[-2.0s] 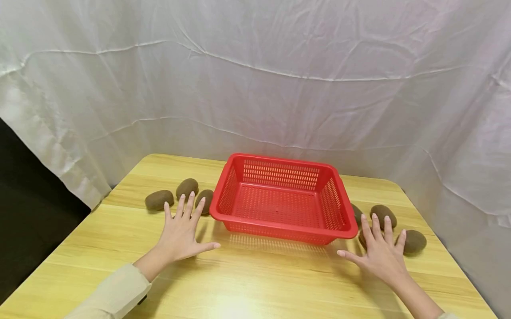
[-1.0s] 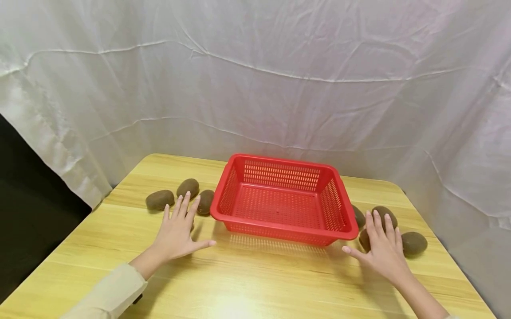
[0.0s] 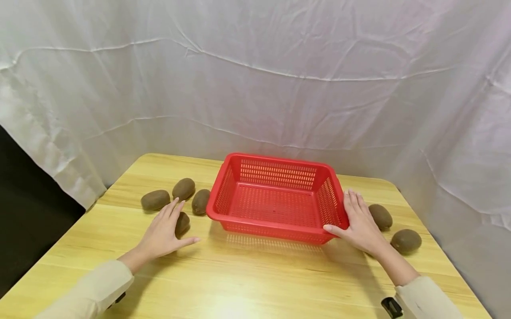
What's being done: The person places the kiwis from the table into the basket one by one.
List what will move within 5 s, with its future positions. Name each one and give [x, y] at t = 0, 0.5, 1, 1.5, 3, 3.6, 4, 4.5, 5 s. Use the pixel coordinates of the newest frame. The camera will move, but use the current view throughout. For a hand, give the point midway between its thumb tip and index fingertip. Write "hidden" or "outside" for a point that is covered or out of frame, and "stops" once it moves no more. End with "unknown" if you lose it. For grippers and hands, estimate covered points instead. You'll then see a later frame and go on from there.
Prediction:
brown kiwi: [180, 224] [180, 224] [180, 224] [175, 226] [177, 221] [180, 210] [182, 207] [187, 201] [194, 194]
left hand: [193, 220] [185, 220] [182, 220] [178, 223] [177, 224] [179, 213] [181, 209] [185, 203] [193, 195]

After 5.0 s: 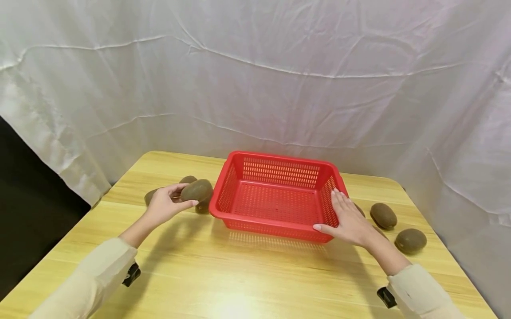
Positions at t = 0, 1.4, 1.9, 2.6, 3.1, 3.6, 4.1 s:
brown kiwi: [196, 192] [227, 184] [238, 184] [256, 191] [256, 201] [253, 205] [257, 208]
left hand: [195, 193] [227, 187] [239, 186] [258, 194] [257, 205] [259, 203] [260, 193]

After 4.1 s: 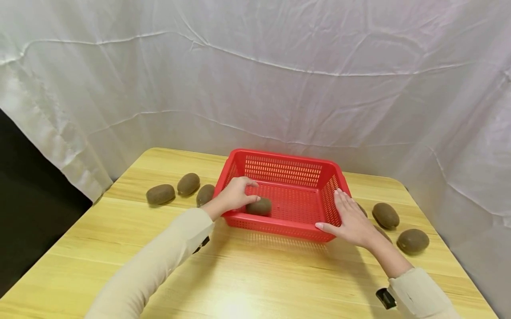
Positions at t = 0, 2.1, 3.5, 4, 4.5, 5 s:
brown kiwi: [205, 196] [205, 196] [205, 195] [204, 195] [201, 192] [198, 188]
left hand: [262, 192] [212, 182] [208, 196] [206, 196] [203, 191] [199, 187]

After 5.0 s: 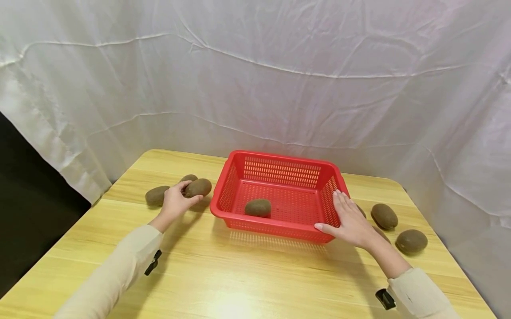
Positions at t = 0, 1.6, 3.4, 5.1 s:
brown kiwi: [198, 189] [204, 168] [245, 185] [251, 196]
left hand: [198, 189] [204, 169] [248, 184] [253, 196]

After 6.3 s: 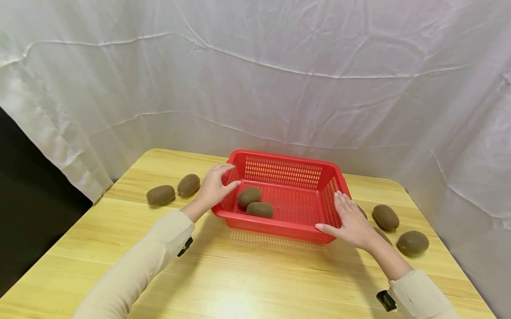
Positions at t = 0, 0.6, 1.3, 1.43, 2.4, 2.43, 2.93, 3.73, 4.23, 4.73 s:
left hand: [240, 174] [226, 173] [209, 174] [207, 175] [189, 182] [188, 182] [180, 184] [168, 188] [163, 192] [161, 195]

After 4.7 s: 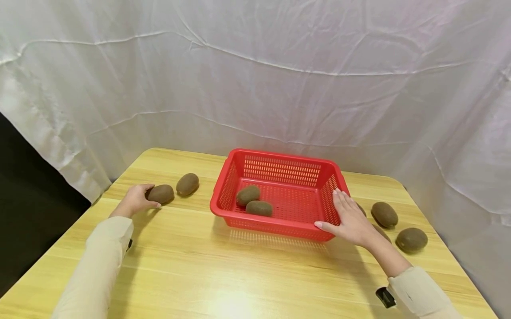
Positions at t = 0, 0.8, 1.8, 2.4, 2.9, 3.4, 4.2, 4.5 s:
brown kiwi: [160, 195] [158, 195] [165, 187] [175, 180] [189, 175] [199, 174] [213, 179] [218, 180]
left hand: [160, 195] [159, 194] [165, 185] [174, 178] [187, 174] [198, 173] [211, 178] [217, 180]

